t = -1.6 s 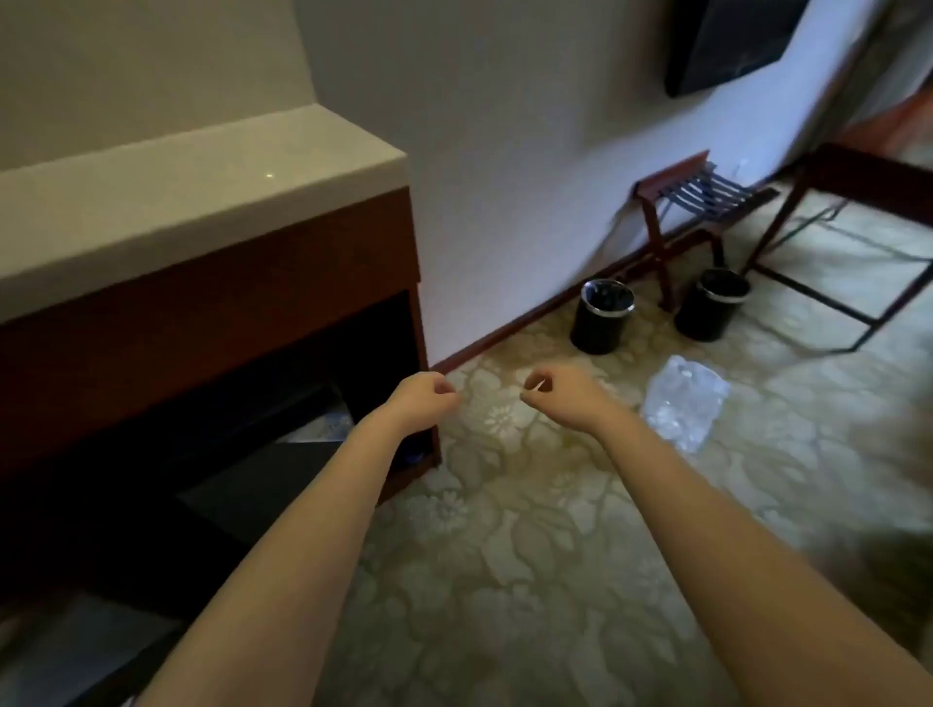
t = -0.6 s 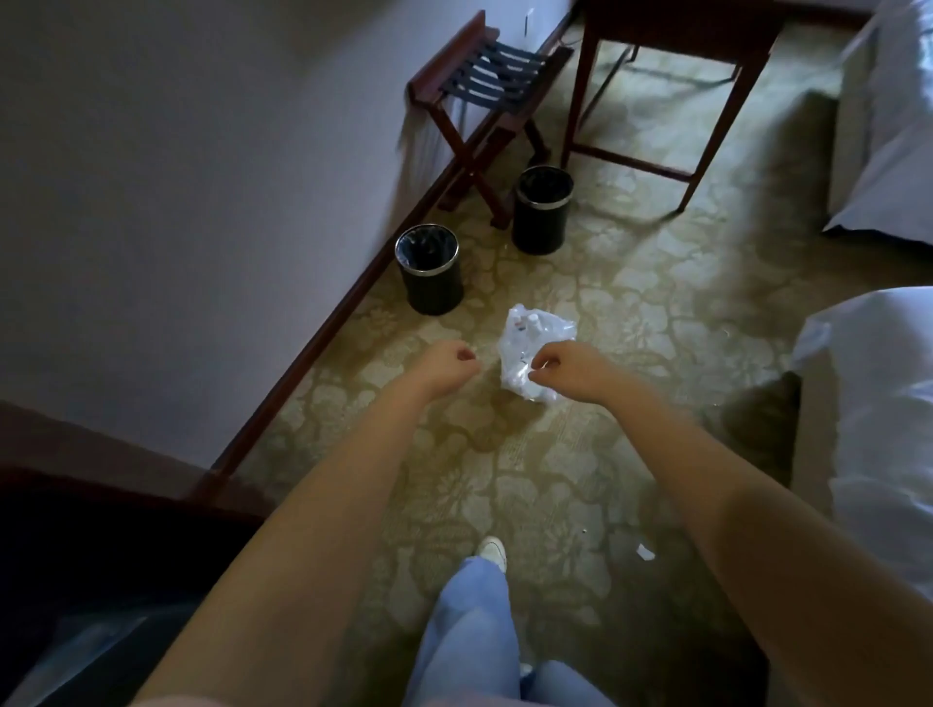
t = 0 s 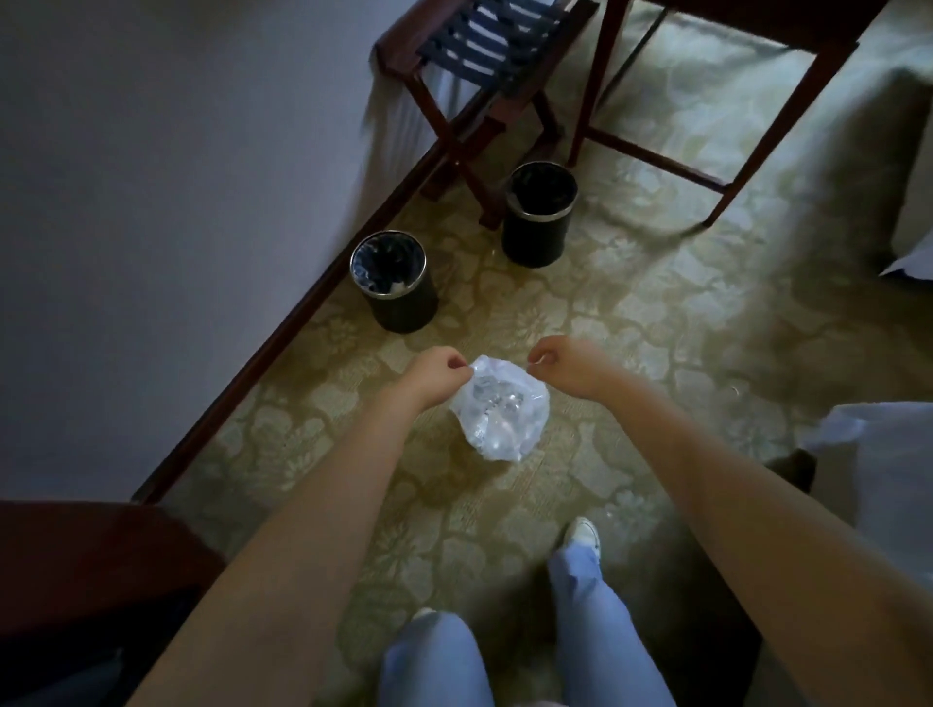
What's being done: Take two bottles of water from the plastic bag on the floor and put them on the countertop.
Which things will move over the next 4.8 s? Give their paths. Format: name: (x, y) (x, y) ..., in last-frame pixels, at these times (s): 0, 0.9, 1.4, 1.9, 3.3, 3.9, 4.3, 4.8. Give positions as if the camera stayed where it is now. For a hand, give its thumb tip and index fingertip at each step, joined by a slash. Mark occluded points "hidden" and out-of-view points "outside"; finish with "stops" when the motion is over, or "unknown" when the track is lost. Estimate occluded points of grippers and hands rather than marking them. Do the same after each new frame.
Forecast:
white-capped water bottle: hidden hidden hidden (491, 419) (442, 414) (446, 408) (454, 411) (451, 391)
white-capped water bottle: hidden hidden hidden hidden hidden hidden (499, 400) (490, 361)
left hand: (473, 369)/(472, 370) (472, 394)/(478, 394) (479, 399)/(463, 400) (478, 399)/(477, 410) (462, 408)/(446, 417) (463, 403)/(450, 411) (473, 409)/(461, 417) (477, 392)/(454, 393)
right hand: (529, 365)/(531, 358) (497, 396)/(489, 389) (503, 406)/(497, 396) (503, 417)/(492, 405) (482, 388)/(483, 399) (489, 383)/(490, 385) (486, 402)/(494, 394) (487, 344)/(506, 345)

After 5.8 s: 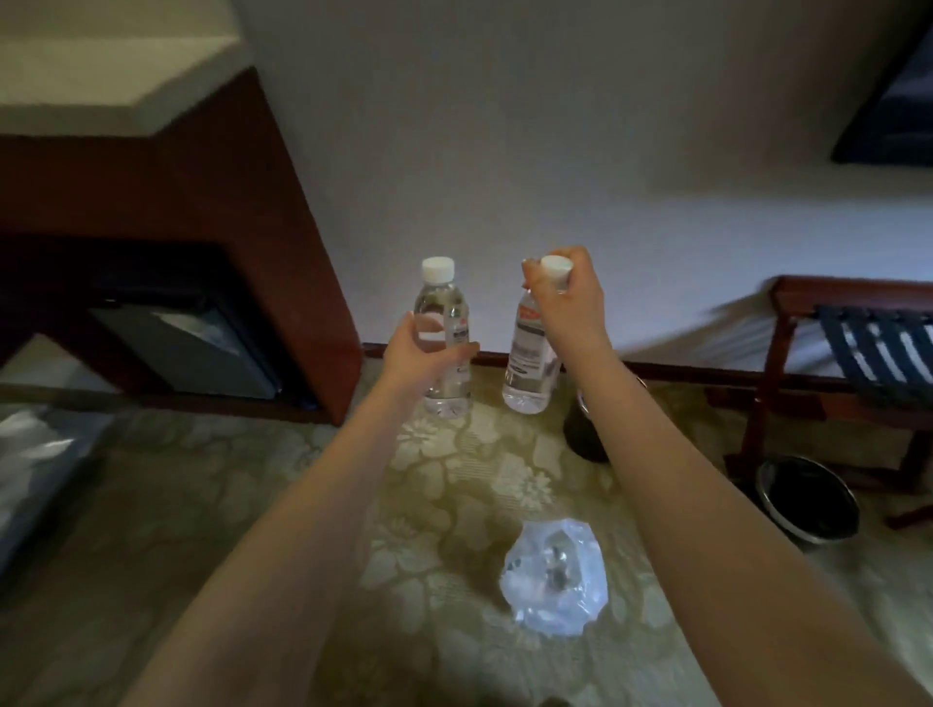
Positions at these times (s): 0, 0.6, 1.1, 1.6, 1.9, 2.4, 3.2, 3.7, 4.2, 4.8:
white-capped water bottle: (442, 338) (170, 315) (25, 211) outside outside outside stops
white-capped water bottle: (536, 338) (224, 282) (55, 177) outside outside outside outside outside outside outside
left hand: (476, 348)/(443, 330) (180, 307)/(161, 304) (15, 192)/(12, 193) outside outside outside outside outside outside outside
right hand: (525, 261)/(542, 262) (176, 229)/(198, 227) outside/(19, 114) outside outside outside outside outside outside outside

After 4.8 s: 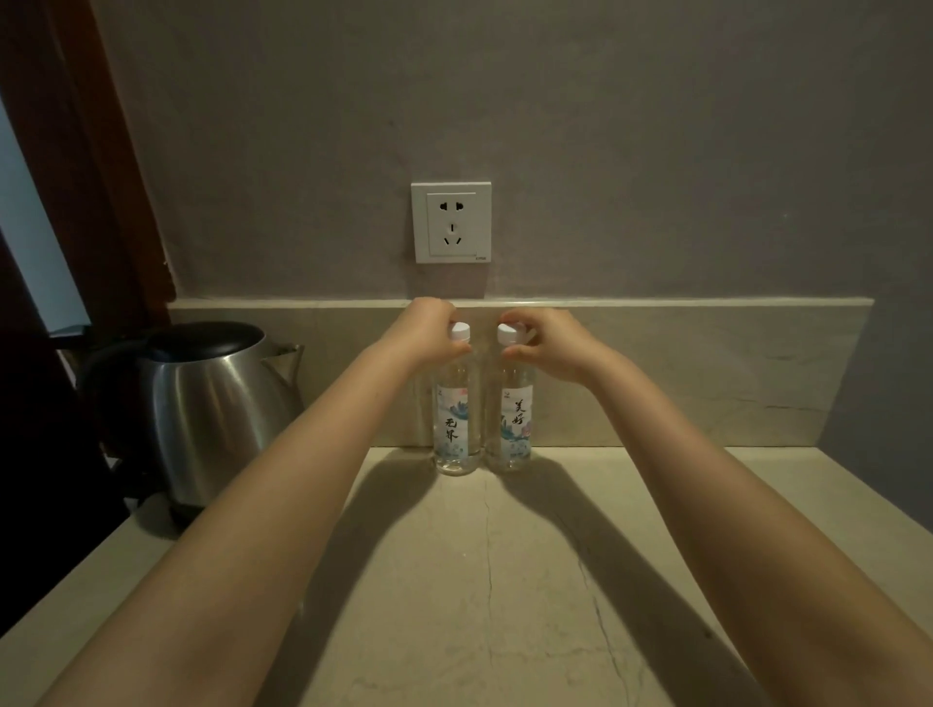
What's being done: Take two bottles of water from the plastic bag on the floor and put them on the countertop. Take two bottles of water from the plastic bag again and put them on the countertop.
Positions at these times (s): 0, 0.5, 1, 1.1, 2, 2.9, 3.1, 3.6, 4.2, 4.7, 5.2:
white-capped water bottle: (456, 399) (456, 399) (436, 397) stops
left hand: (467, 342)/(448, 341) (468, 345)/(455, 329) (716, 368)/(708, 361) (863, 412)/(847, 403) unknown
right hand: (502, 351)/(499, 316) (502, 346)/(507, 303) (757, 385)/(745, 386) (921, 435)/(906, 432) unknown

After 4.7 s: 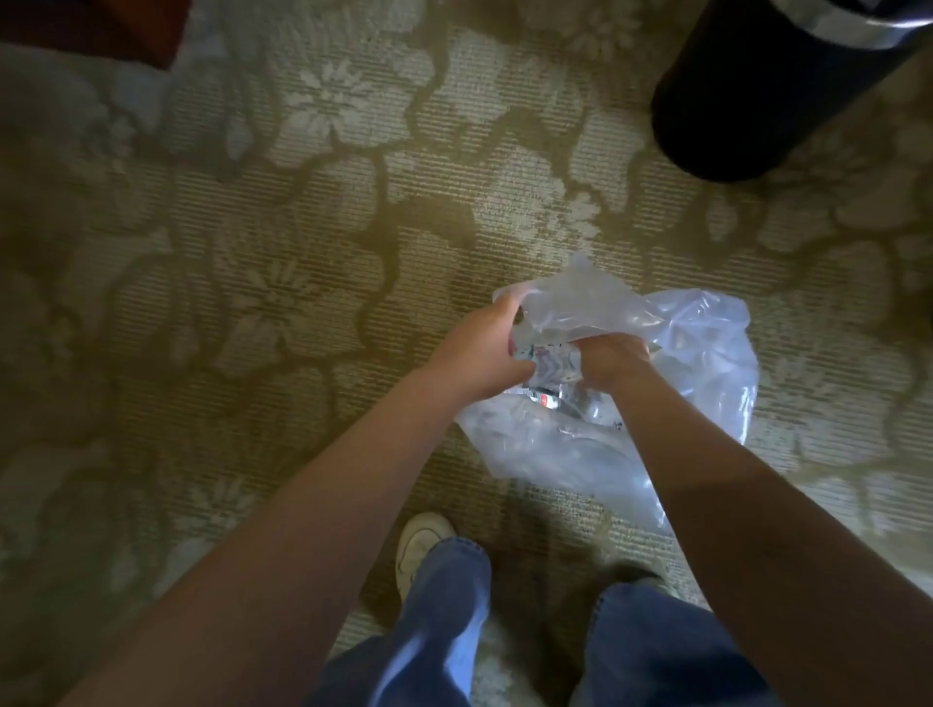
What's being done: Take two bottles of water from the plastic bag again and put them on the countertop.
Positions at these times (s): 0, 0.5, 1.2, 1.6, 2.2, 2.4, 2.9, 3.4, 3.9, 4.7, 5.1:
clear plastic bag: (605, 391) (619, 406) (593, 402) (593, 402) (593, 402) (593, 402) (593, 402) (593, 402) (593, 402) hidden hidden
white-capped water bottle: (551, 364) (548, 372) (453, 342) (449, 319) (481, 342) (489, 329) hidden hidden hidden hidden hidden
left hand: (530, 363)/(533, 278) (545, 408)/(551, 323) (482, 423)/(443, 349) (487, 380)/(449, 325) (515, 411)/(475, 355) (536, 409)/(484, 341) unknown
right hand: (574, 360)/(572, 349) (547, 385)/(587, 359) (613, 308)/(574, 358) (618, 438)/(629, 411) (620, 418)/(632, 398) (673, 409)/(680, 358) unknown

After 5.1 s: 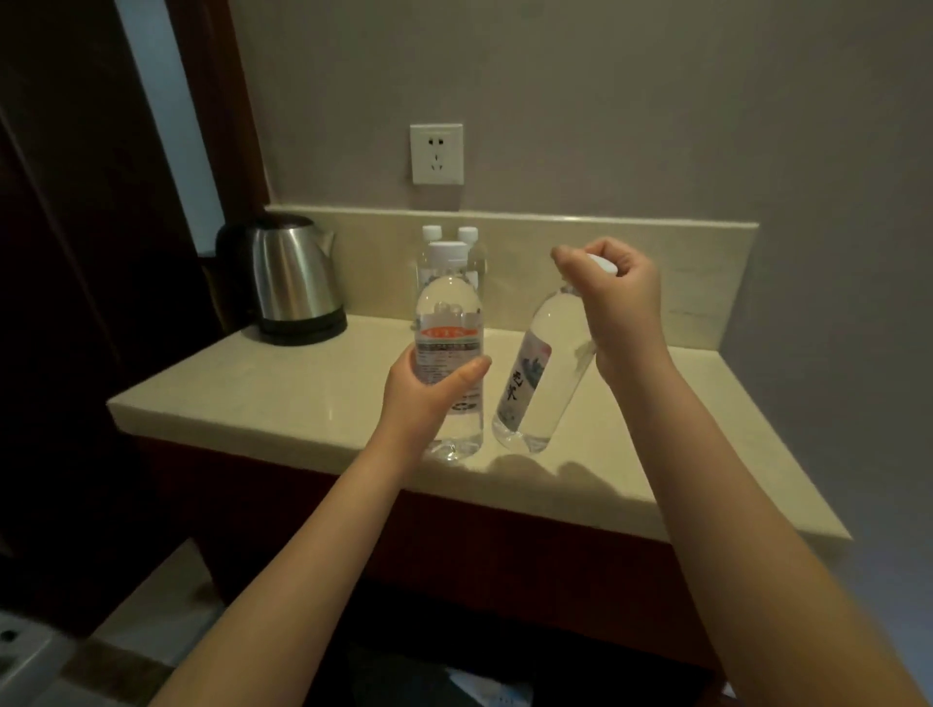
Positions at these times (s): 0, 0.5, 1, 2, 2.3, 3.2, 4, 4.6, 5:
white-capped water bottle: (449, 353) (435, 266) (449, 280) (458, 286) (497, 279) (532, 284) (537, 290) (536, 289) (520, 278)
white-capped water bottle: (548, 360) (469, 272) (474, 270) (471, 260) (471, 260) (496, 282) (497, 283) (499, 284) (488, 270)
left hand: (484, 363)/(469, 343) (464, 277)/(448, 264) (480, 293)/(462, 274) (479, 303)/(477, 289) (518, 304)/(533, 295) (515, 238)/(517, 231) (513, 243)/(514, 229) (515, 245)/(512, 232) (563, 247)/(569, 245)
right hand: (553, 255)/(573, 280) (489, 215)/(502, 228) (489, 236)/(502, 246) (513, 234)/(527, 226) (515, 229)/(503, 221) (536, 251)/(555, 243) (521, 329)/(546, 310) (517, 325)/(552, 316) (588, 274)/(588, 285)

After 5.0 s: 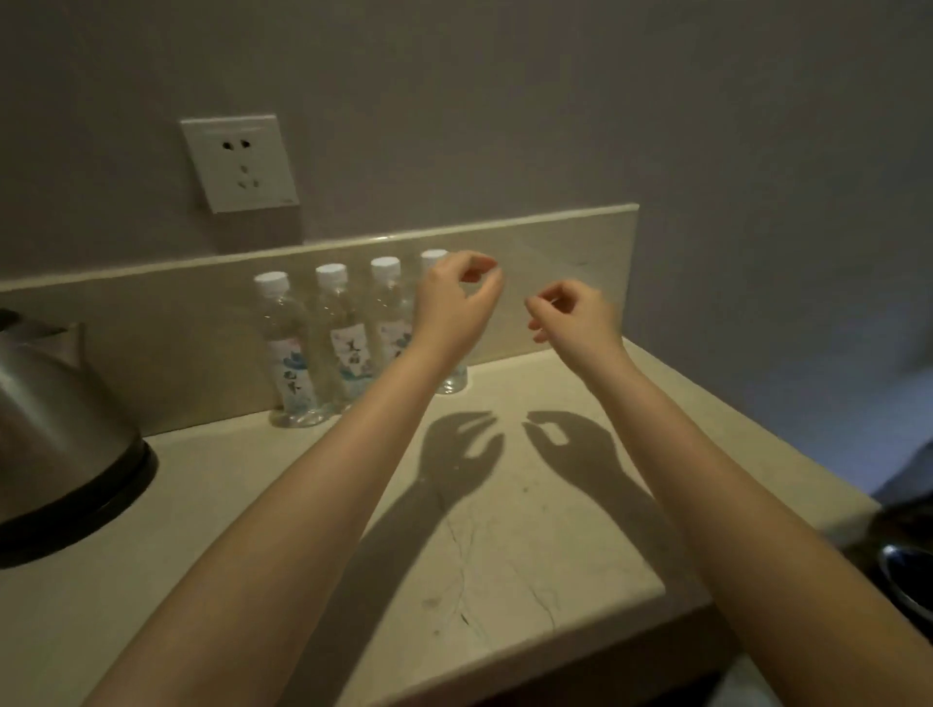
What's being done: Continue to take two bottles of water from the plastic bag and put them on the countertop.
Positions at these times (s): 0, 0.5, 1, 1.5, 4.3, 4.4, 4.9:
left hand: (494, 272)/(496, 267) outside outside outside outside outside outside
right hand: (528, 298)/(533, 312) outside outside outside outside outside outside

